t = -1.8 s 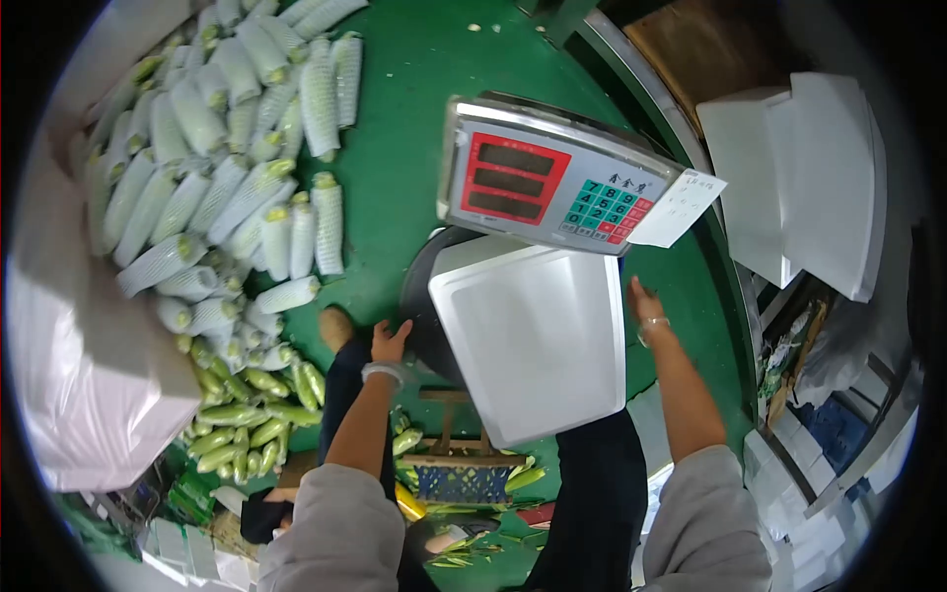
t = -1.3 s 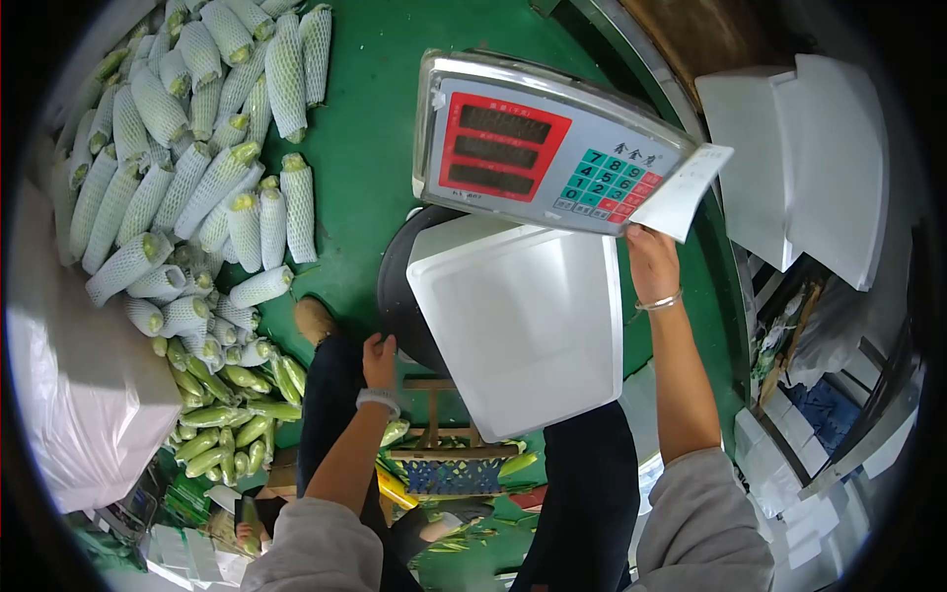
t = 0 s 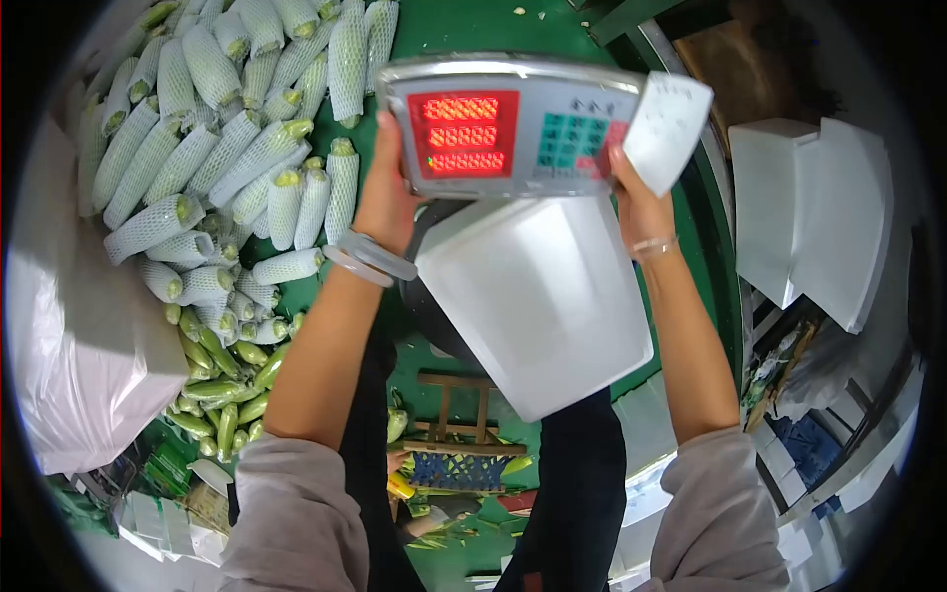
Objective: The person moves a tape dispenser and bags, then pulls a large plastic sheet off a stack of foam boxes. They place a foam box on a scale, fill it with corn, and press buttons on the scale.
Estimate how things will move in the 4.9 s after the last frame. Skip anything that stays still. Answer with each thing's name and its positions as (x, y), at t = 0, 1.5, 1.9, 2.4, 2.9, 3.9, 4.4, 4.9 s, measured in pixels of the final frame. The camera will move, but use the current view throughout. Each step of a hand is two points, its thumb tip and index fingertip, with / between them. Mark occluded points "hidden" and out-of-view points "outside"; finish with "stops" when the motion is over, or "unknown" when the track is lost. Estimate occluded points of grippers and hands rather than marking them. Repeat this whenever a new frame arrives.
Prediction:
digital platform scale: (511, 130) (466, 47) stops
open white foam box: (536, 299) (482, 245) stops
large pinkish plastic sheet: (86, 326) (86, 326) (86, 326) (86, 326) (86, 326) (86, 326) hidden (33, 382)
left hand: (382, 113)/(430, 104) (371, 344)/(379, 349) (386, 355)/(375, 383) (410, 464)/(394, 484) (454, 513)/(430, 514) (158, 438)/(158, 432) (45, 344)/(42, 358) (44, 376)/(47, 378)
right hand: (614, 151)/(619, 131) (574, 383)/(587, 371) (513, 448)/(501, 430) (504, 467)/(496, 442) (450, 428)/(450, 414) (423, 410)/(434, 400) (419, 419)/(424, 411) (363, 400)/(368, 388)

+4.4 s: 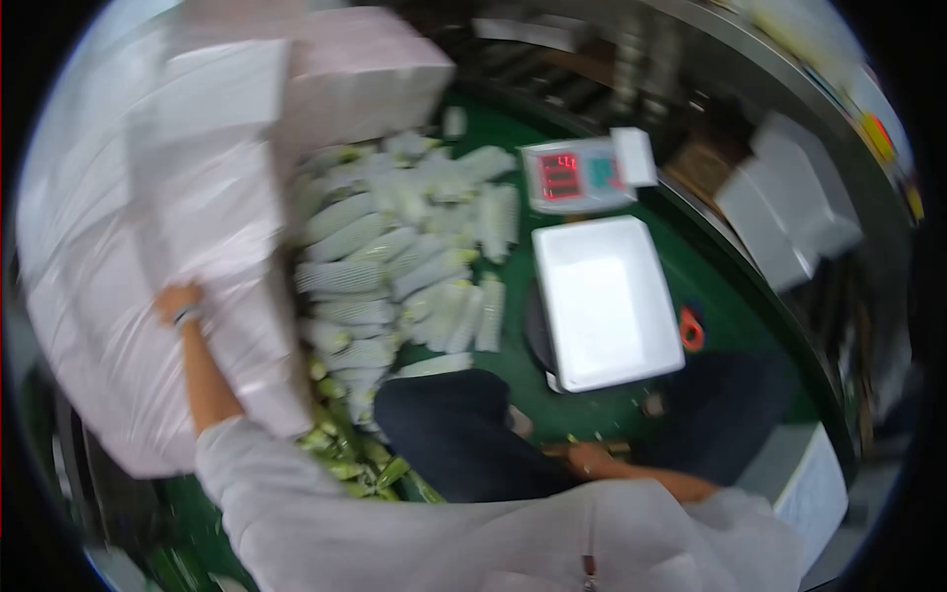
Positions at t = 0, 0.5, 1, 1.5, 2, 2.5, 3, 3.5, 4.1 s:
large pinkish plastic sheet: (166, 252) (167, 275) (152, 270) (154, 295) (163, 299) (168, 262) (172, 280) (199, 253) (199, 253)
left hand: (194, 279)/(174, 290) (189, 281)/(185, 291) (185, 313)/(183, 315) (196, 319)/(190, 324) (248, 365)/(233, 363) (257, 386)/(238, 367) (298, 340)/(285, 338) (262, 270)/(244, 246) (421, 316)/(404, 295)
right hand: (567, 464)/(569, 462) (526, 418)/(528, 416) (192, 305)/(164, 308) (207, 300)/(205, 295) (277, 184)/(274, 176) (379, 115)/(395, 108) (461, 220)/(463, 216) (520, 410)/(513, 391) (535, 388)/(537, 357)

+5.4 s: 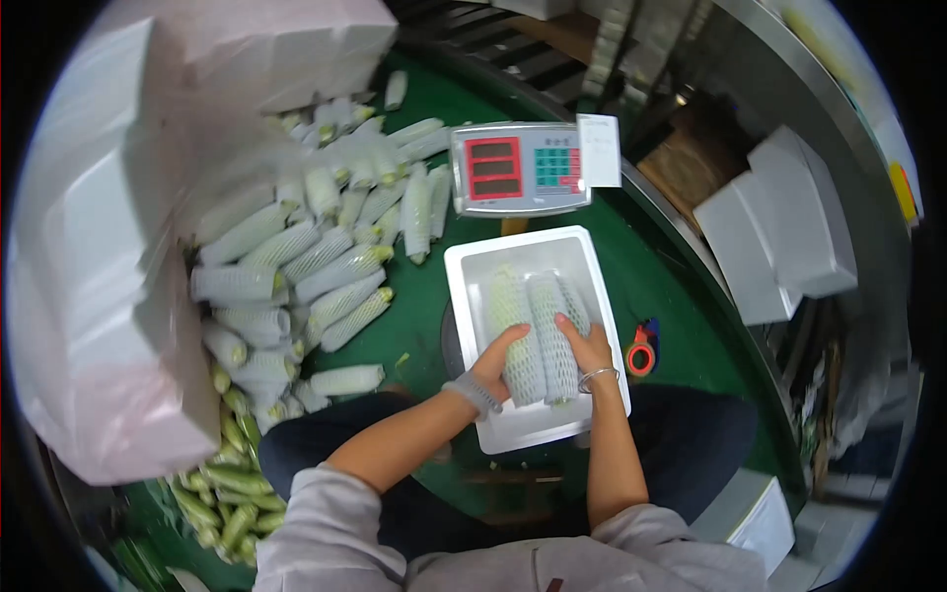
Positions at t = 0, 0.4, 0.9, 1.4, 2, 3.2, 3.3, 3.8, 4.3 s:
bunch of three netted corn ears: (539, 334) (527, 308) hidden hidden hidden hidden hidden hidden hidden
corn ear in white foam net: (348, 380) (348, 380) (349, 377) (361, 368) (329, 398) (487, 475) (485, 473) (464, 413) (499, 410)
netted corn ear with brown blemish: hidden (355, 321) (355, 321) (363, 337) (357, 388) (502, 311) stops
long corn ear in white foam net: hidden (344, 300) (344, 300) (361, 308) (345, 344) (576, 311) stops
left hand: (529, 325)/(546, 326) (540, 302)/(508, 284) (347, 388)/(342, 360) (354, 365)/(363, 357) (319, 397)/(336, 386) (495, 474)/(504, 460) (494, 471)/(502, 458) (467, 405)/(477, 398) (515, 417)/(501, 399)
right hand: (557, 317)/(571, 311) (535, 310)/(561, 277) (360, 277)/(355, 239) (366, 325)/(375, 305) (340, 376)/(357, 327) (562, 483)/(566, 462) (562, 485)/(565, 465) (528, 311)/(542, 280) (559, 226)/(567, 194)

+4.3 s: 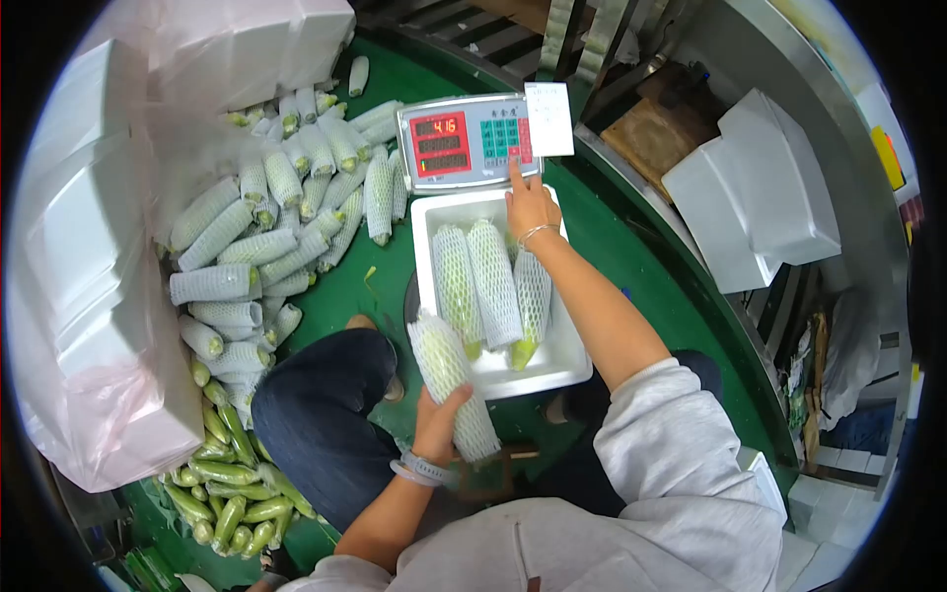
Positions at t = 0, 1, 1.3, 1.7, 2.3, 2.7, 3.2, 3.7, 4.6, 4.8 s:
corn ear in white foam net: (453, 385) (545, 380) (497, 366) (503, 367) (494, 360) (498, 361) (496, 360) (514, 362) stops
netted corn ear with brown blemish: (457, 289) (457, 289) (457, 289) (457, 289) (457, 289) (457, 289) (457, 289) (461, 279) (434, 437) (437, 453)
left hand: (467, 391)/(456, 374) (502, 418)/(513, 417) (457, 401)/(462, 398) (459, 404)/(463, 402) (461, 401)/(459, 395) (453, 390)/(426, 369) (457, 390)/(434, 368) (451, 389)/(429, 368) (402, 451)/(443, 434) (398, 471)/(440, 449)
right hand: (509, 197)/(517, 164) (548, 412)/(546, 353) (550, 367)/(538, 325) (571, 370)/(569, 336) (520, 376)/(518, 335) (512, 377)/(515, 345) (506, 368)/(519, 339) (449, 336)/(484, 300) (431, 490)/(470, 479) (429, 489)/(477, 490)

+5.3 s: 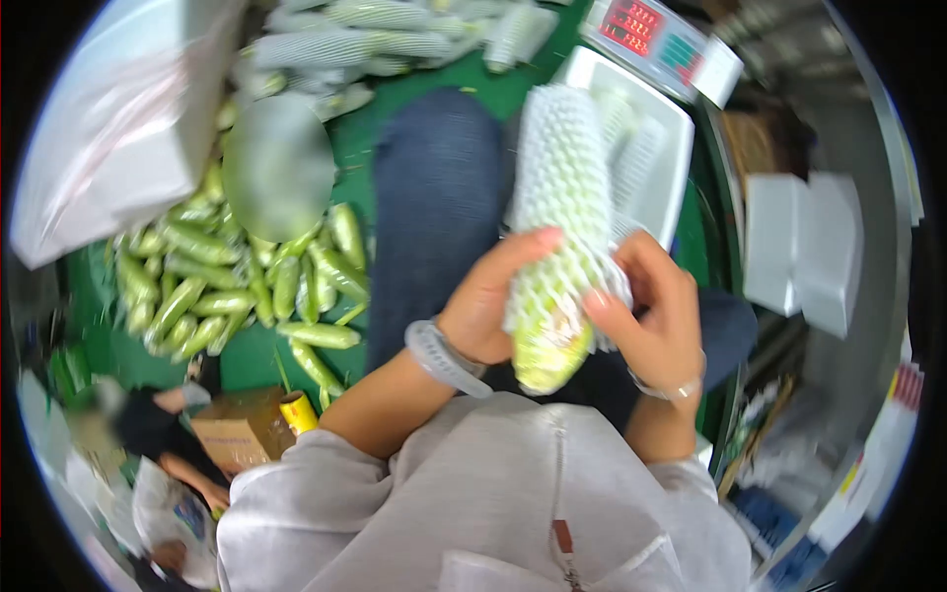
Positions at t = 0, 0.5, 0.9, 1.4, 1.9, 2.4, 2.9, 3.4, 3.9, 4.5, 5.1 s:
netted corn ear with brown blemish: (559, 237) (344, 199) (372, 193) stops
long corn ear in white foam net: (636, 166) (636, 166) (636, 166) (636, 166) (636, 166) (636, 166) (636, 166) (636, 166) (636, 166) (633, 162) (661, 152)
green film-wrapped corn ear: hidden (316, 262) (318, 246) (324, 255) (310, 242) (310, 242) hidden hidden hidden hidden hidden
corn ear in white foam net: hidden (311, 164) (311, 164) (311, 164) (311, 164) (318, 162) (355, 87) (592, 117) stops
left hand: (550, 231)/(590, 231) (370, 222)/(329, 205) (363, 239)/(327, 242) (353, 269)/(351, 271) (343, 179)/(321, 178) (324, 159)/(328, 169) (406, 216)/(393, 140) (598, 201)/(606, 148) (587, 193)/(585, 158) (602, 176)/(573, 179) (606, 158)/(595, 173)
right hand: (582, 295)/(621, 290) (495, 277)/(537, 207) (472, 270)/(509, 199) (484, 292)/(507, 227) (467, 292)/(492, 227) (451, 288)/(468, 230) (450, 250)/(513, 133) (580, 152)/(622, 138) (665, 230)/(684, 215) (612, 184)/(644, 186) (643, 171)/(675, 164)

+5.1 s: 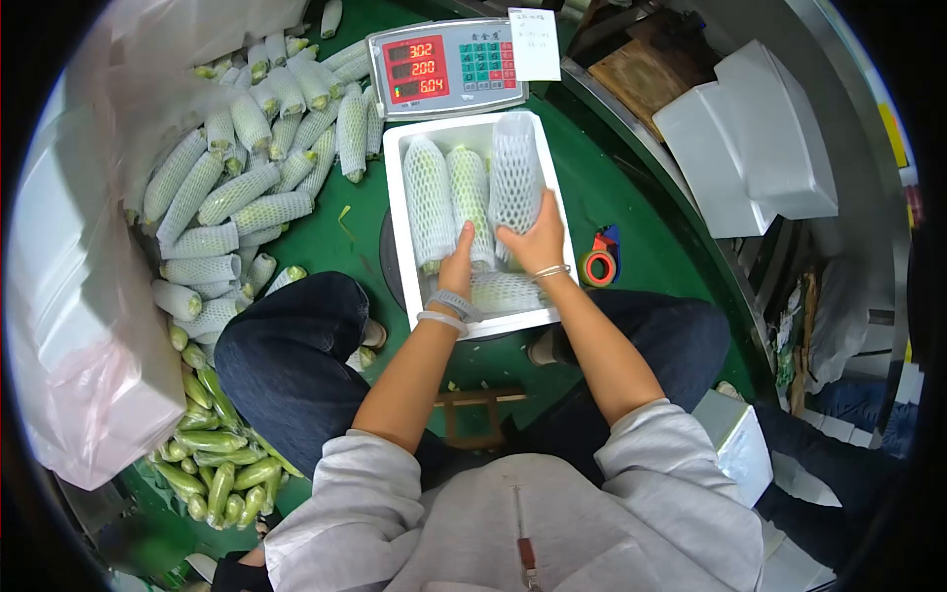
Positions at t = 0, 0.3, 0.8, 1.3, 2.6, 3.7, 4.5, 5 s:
netted corn ear with brown blemish: (310, 353) (310, 353) (310, 353) (310, 353) (323, 337) hidden hidden hidden
long corn ear in white foam net: (515, 185) (541, 189) (271, 180) (313, 239) stops
corn ear in white foam net: hidden hidden (135, 342) (135, 342) (161, 243) (420, 218) (516, 209) (516, 209)
left hand: (466, 227)/(475, 238) (426, 249)/(504, 239) (192, 328)/(203, 301) (287, 298)/(270, 274) (308, 333)/(322, 354) (203, 257)/(212, 267) (399, 273)/(380, 242) (412, 252)/(381, 236)
right hand: (502, 224)/(535, 189) (548, 193)/(531, 171) (271, 218)/(272, 206) (309, 234)/(333, 204) (205, 261)/(219, 224) (421, 276)/(449, 248) (553, 348)/(572, 319) (563, 274)/(599, 247)

